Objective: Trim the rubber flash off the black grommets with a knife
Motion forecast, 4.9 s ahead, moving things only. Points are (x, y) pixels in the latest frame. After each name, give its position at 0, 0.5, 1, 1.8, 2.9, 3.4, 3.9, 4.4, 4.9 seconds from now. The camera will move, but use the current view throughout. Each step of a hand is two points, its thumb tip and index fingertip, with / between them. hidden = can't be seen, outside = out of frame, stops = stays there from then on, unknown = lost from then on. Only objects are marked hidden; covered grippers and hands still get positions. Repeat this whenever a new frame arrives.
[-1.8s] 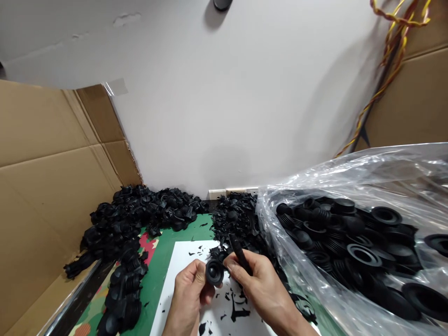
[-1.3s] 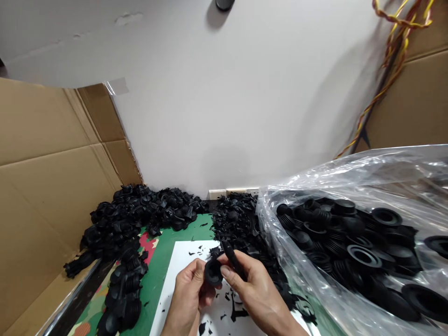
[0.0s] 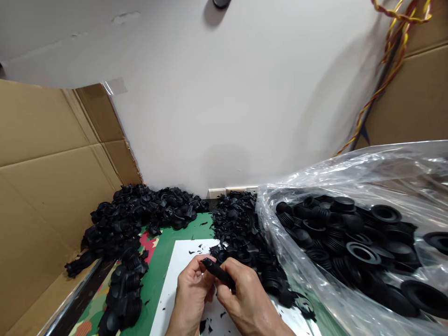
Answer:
black-handled trimming knife: (219, 273) (239, 257) (224, 273) (232, 265) (223, 269) (232, 265) (244, 255) (240, 256) (234, 262)
left hand: (217, 264)/(213, 262) (196, 253)/(211, 260) (200, 256)/(208, 259) (203, 254)/(213, 261) (208, 259)/(219, 260) (201, 254)/(214, 256) (198, 254)/(214, 258) (203, 256)/(214, 255) (199, 253)/(213, 259)
right hand: (224, 284)/(220, 290) (230, 261)/(237, 274) (213, 271)/(215, 288) (230, 268)/(229, 273) (218, 273)/(217, 286) (228, 272)/(227, 276) (230, 255)/(232, 267) (228, 260)/(225, 264) (221, 262)/(219, 272)

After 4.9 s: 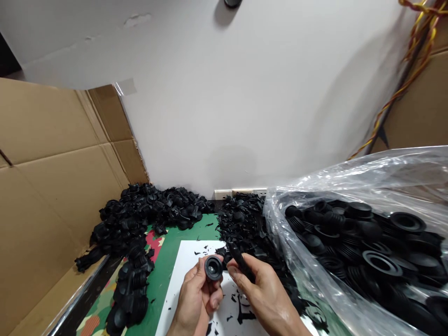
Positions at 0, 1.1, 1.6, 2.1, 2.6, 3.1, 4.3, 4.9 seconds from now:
black-handled trimming knife: (242, 264) (243, 264) (222, 272) (234, 269) (236, 266) (229, 270) (219, 284) (246, 263)
left hand: (206, 253)/(220, 260) (202, 255)/(210, 249) (214, 261)/(217, 257) (211, 257)/(221, 258) (212, 256)/(220, 257) (222, 265)/(225, 261) (218, 260)/(220, 259) (206, 254)/(221, 265)
right hand: (228, 264)/(227, 274) (228, 265)/(231, 277) (224, 276)/(218, 284) (233, 275)/(230, 277) (224, 267)/(226, 280) (230, 277)/(229, 285) (234, 288)/(221, 287) (236, 260)/(242, 277)

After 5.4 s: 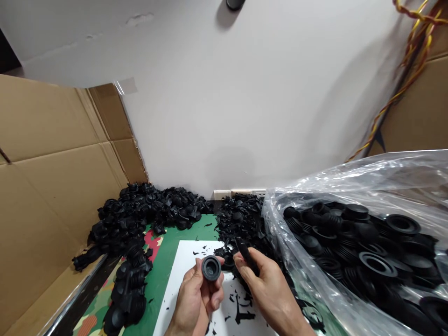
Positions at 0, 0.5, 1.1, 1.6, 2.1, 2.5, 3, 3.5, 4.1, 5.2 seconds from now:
black-handled trimming knife: (247, 258) (247, 258) (249, 260) (253, 257) (248, 258) (241, 268) (230, 279) (224, 276) (245, 259) (268, 245)
black rubber grommet: (211, 268) (210, 266) (211, 269) (211, 269) (211, 271) (213, 273) (214, 273) (214, 273) (211, 271) (242, 261)
left hand: (202, 252)/(220, 261) (202, 253)/(218, 261) (203, 255)/(218, 262) (204, 257)/(218, 261) (206, 259)/(219, 263) (207, 261)/(219, 263) (209, 262)/(221, 263) (217, 268)/(223, 265) (202, 256)/(219, 260) (224, 272)/(212, 248)
right hand: (235, 253)/(237, 269) (236, 254)/(237, 269) (235, 256)/(243, 272) (238, 254)/(244, 266) (231, 260)/(238, 273) (222, 269)/(223, 275) (217, 277)/(219, 292) (224, 284)/(221, 292) (234, 259)/(238, 274) (255, 251)/(252, 252)

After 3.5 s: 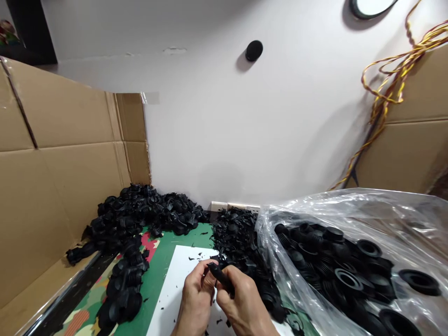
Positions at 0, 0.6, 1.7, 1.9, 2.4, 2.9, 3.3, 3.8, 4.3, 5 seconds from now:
black-handled trimming knife: (222, 277) (243, 263) (265, 250) (343, 245) (323, 248) (265, 255) (247, 250) (250, 260) (225, 284) (257, 251)
black rubber grommet: (214, 273) (211, 271) (242, 263) (324, 253) hidden hidden hidden hidden hidden hidden
clump of untrimmed black grommets: hidden hidden (249, 286) (249, 286) (249, 290) (213, 308) (218, 303) (213, 264) (216, 272) (227, 260)
left hand: (219, 267)/(222, 268) (204, 256)/(218, 263) (223, 273)/(213, 251) (212, 257)/(212, 252) (233, 286)/(243, 283) (191, 275)/(208, 271) (209, 277)/(219, 285) (212, 255)/(210, 257) unknown
right hand: (222, 285)/(219, 292) (234, 261)/(235, 276) (254, 254)/(250, 256) (315, 245)/(308, 240) (313, 245)/(305, 245) (253, 251)/(250, 259) (238, 252)/(239, 264) (237, 256)/(231, 257) (226, 283)/(219, 275) (244, 253)/(235, 254)

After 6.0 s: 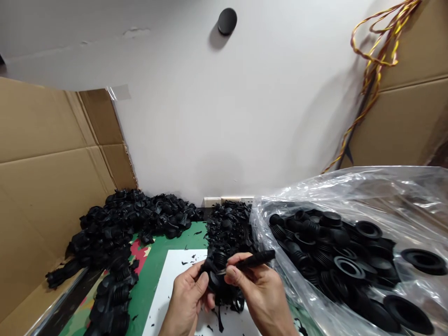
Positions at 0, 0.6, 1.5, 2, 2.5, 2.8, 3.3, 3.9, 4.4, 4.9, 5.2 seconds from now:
black-handled trimming knife: (251, 261) (259, 253) (222, 276) (220, 244) (236, 251) (241, 256) (222, 267) (238, 261) (222, 268) (225, 271) (228, 264)
clump of untrimmed black grommets: (224, 280) (221, 292) (218, 313) (216, 327) stops
black rubber grommet: hidden (211, 283) (213, 293) (211, 282) (205, 274) (203, 272) (210, 282) (201, 271) (206, 271) (210, 275) (214, 284)
left hand: (213, 270)/(218, 263) (211, 278)/(204, 257) (220, 291)/(200, 250) (207, 282)/(199, 263) (208, 276)/(200, 262) (205, 276)/(201, 264) (208, 283)/(206, 270) (199, 269)/(200, 257) (205, 267)/(201, 260) (211, 267)/(202, 268) (223, 285)/(212, 284)
right hand: (227, 265)/(229, 264) (244, 252)/(244, 258) (215, 275)/(215, 293) (218, 246)/(219, 256) (227, 251)/(226, 254) (229, 253)/(226, 254) (226, 264)/(226, 275) (229, 258)/(225, 253) (214, 272)/(208, 273) (216, 266)/(220, 285) (226, 258)/(229, 269)

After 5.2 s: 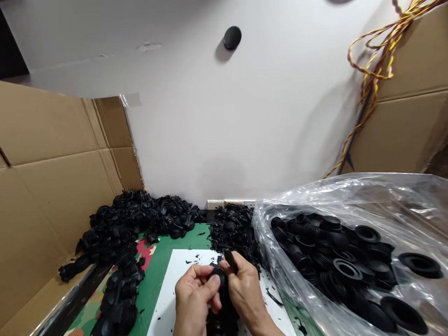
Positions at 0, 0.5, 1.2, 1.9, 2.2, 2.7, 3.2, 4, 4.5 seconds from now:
black-handled trimming knife: (231, 261) (245, 253) (224, 279) (269, 252) (272, 248) (267, 250) (232, 264) (237, 266) (242, 262)
clump of untrimmed black grommets: (224, 317) (244, 305) (248, 293) stops
black rubber grommet: (218, 279) (207, 276) (214, 272) (205, 269) (206, 269) (206, 269) (208, 272) (218, 278) (222, 278)
left hand: (227, 279)/(216, 279) (207, 272)/(200, 265) (222, 275)/(219, 264) (202, 260)/(208, 269) (202, 264)/(209, 262) (204, 262)/(208, 271) (204, 264)/(210, 266) (214, 266)/(206, 268) (217, 277)/(225, 275)
right hand: (230, 256)/(232, 266) (238, 249)/(235, 255) (229, 271)/(227, 276) (250, 243)/(246, 245) (255, 239)/(245, 244) (257, 239)/(241, 250) (218, 260)/(213, 266) (221, 264)/(217, 266) (224, 261)/(221, 265)

